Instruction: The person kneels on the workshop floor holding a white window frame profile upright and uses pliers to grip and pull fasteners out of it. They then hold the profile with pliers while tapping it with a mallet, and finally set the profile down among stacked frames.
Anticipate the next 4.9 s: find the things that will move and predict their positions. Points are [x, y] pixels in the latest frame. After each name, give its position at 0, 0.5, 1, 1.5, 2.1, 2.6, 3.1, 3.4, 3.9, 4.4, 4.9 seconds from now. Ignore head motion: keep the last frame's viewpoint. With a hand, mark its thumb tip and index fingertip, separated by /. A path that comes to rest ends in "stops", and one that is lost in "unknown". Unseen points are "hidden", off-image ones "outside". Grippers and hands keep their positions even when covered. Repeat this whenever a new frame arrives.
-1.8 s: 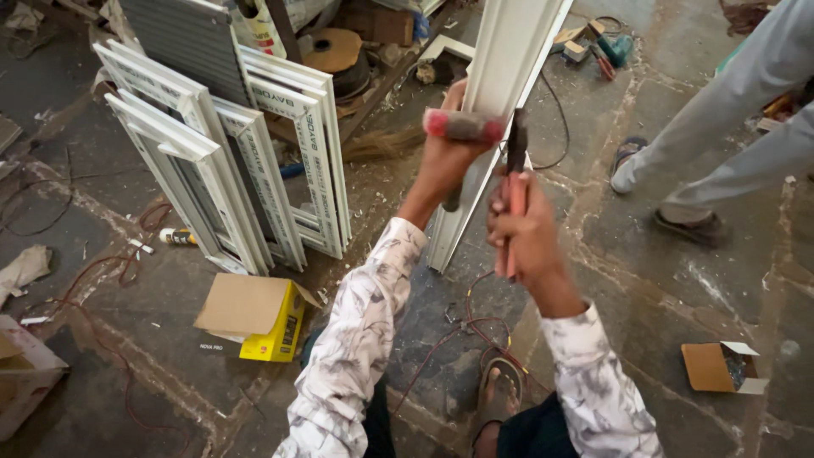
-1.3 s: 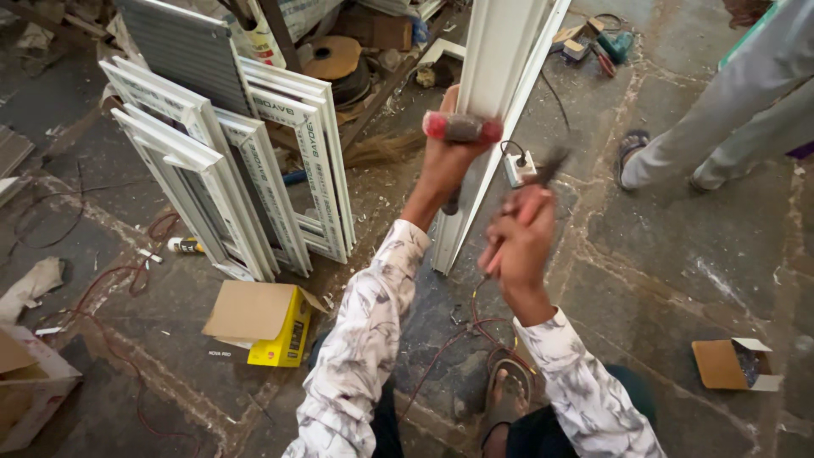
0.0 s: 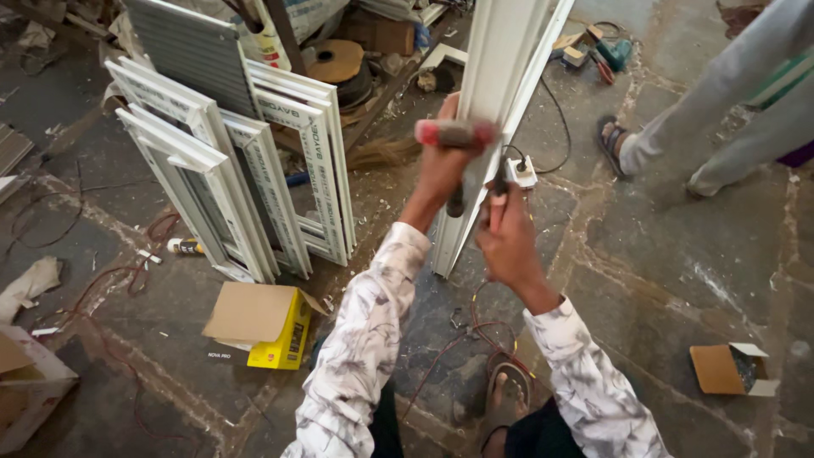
red-handled pliers: [497, 204] [548, 217] [544, 190] [524, 188] [500, 185] [527, 180] [570, 199] [515, 177] [505, 174] [531, 176] [539, 190]
mallet with red tips: [455, 140] [461, 146] [459, 145] [440, 147] [444, 145] [458, 147] stops
tall white window frame: [490, 92] [494, 101] [489, 94] [467, 98] [475, 103] [484, 102] [486, 100] [485, 97] [486, 96] stops
left hand: [493, 144]/[481, 100] [492, 149]/[482, 104] [493, 146]/[483, 112] [478, 150]/[472, 114] [481, 149]/[474, 114] [494, 149]/[484, 115] [498, 146]/[482, 107] [496, 145]/[482, 108] [496, 146]/[482, 105] stops
right hand: [488, 226]/[502, 189] [504, 225]/[533, 203] [510, 206]/[528, 177] [510, 209]/[527, 172] [501, 199]/[503, 181] [515, 204]/[527, 176] [529, 200]/[566, 182] [504, 205]/[515, 183] [509, 198]/[511, 176] [514, 196]/[529, 174] [510, 198]/[534, 176]

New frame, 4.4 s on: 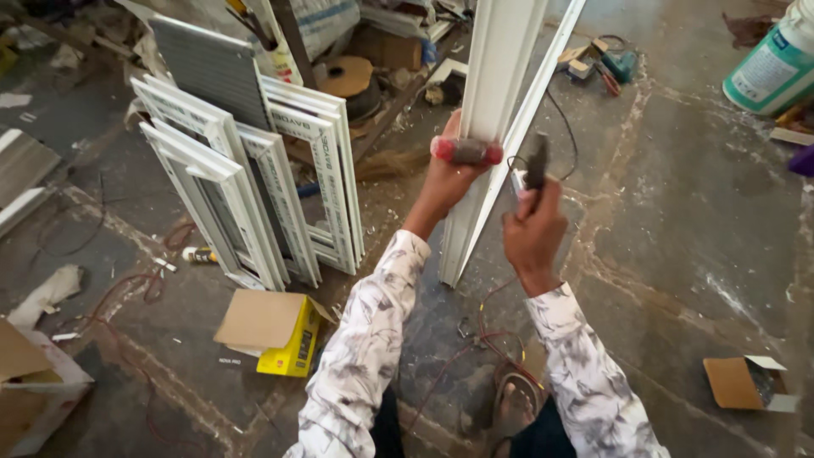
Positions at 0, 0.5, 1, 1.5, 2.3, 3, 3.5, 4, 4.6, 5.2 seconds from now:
red-handled pliers: [532, 186] [539, 200] [535, 189] [394, 293] [417, 242] [526, 177] [503, 187] [511, 176] [517, 177] [528, 181]
mallet with red tips: [464, 155] [459, 154] [459, 151] [468, 149] [470, 153] [462, 163] [462, 165] [470, 167] [474, 166] [483, 178]
left hand: [498, 159]/[483, 115] [491, 157]/[480, 113] [496, 153]/[482, 115] [506, 149]/[493, 114] [504, 158]/[488, 130] [499, 167]/[479, 117] [493, 169]/[478, 120] [501, 176]/[485, 124] [496, 181]/[486, 126] [474, 145]/[491, 148]
right hand: [515, 206]/[530, 184] [511, 207]/[534, 186] [500, 218]/[525, 177] [413, 337]/[383, 310] [433, 268]/[387, 229] [490, 178]/[507, 156] [477, 182]/[496, 163] [490, 174]/[508, 152] [501, 167]/[511, 155] [516, 167]/[526, 160]

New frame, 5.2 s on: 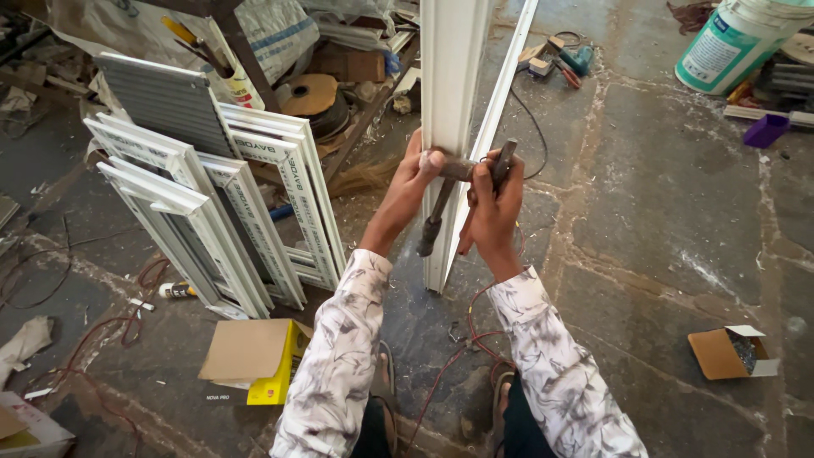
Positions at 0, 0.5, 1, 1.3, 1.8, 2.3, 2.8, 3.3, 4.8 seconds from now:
red-handled pliers: [493, 182] [490, 185] [493, 189] [497, 198] [504, 246] [467, 267] [516, 262] [483, 254] [455, 303]
mallet with red tips: [448, 184] [446, 189] [450, 194] [461, 216] [472, 264] [426, 284] [402, 294] stops
tall white window frame: [448, 117] [444, 115] [443, 118] [443, 121] [442, 137] [441, 167] [438, 158] [438, 127] hidden
left hand: [436, 152]/[454, 153] [436, 153]/[449, 163] [444, 159]/[452, 166] [451, 160]/[452, 167] [469, 164]/[444, 163] [461, 157]/[427, 152] [464, 157]/[398, 120] [462, 158]/[420, 108] unknown
right hand: [481, 170]/[489, 161] [479, 168]/[486, 163] [483, 169]/[485, 166] [483, 185]/[488, 180] [487, 234]/[492, 228] [451, 260]/[458, 259] [517, 229]/[507, 237] [465, 251]/[459, 259] [458, 338]/[440, 317]

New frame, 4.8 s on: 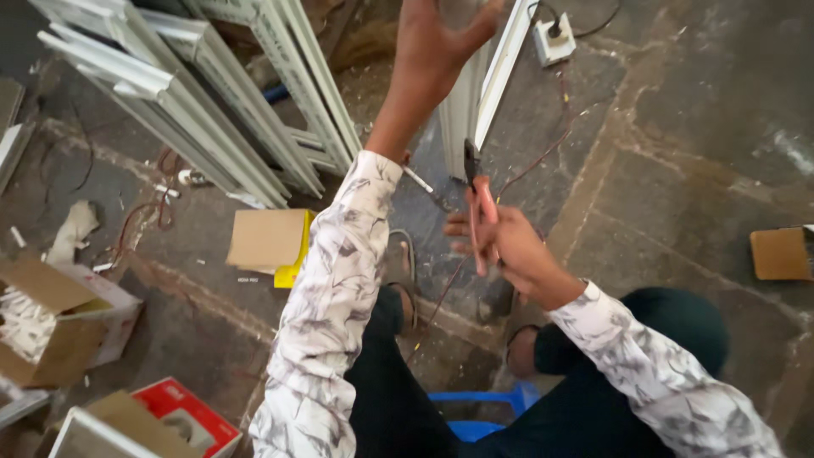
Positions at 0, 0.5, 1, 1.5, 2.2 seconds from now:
red-handled pliers: [480, 197] [464, 278] [410, 249] [422, 212] [415, 209]
tall white window frame: hidden hidden [468, 81] [459, 42] [441, 24]
right hand: [480, 237]/[462, 212] [458, 279]/[454, 290] [403, 243]/[393, 245] [417, 205]/[424, 198] [414, 178]/[412, 189]

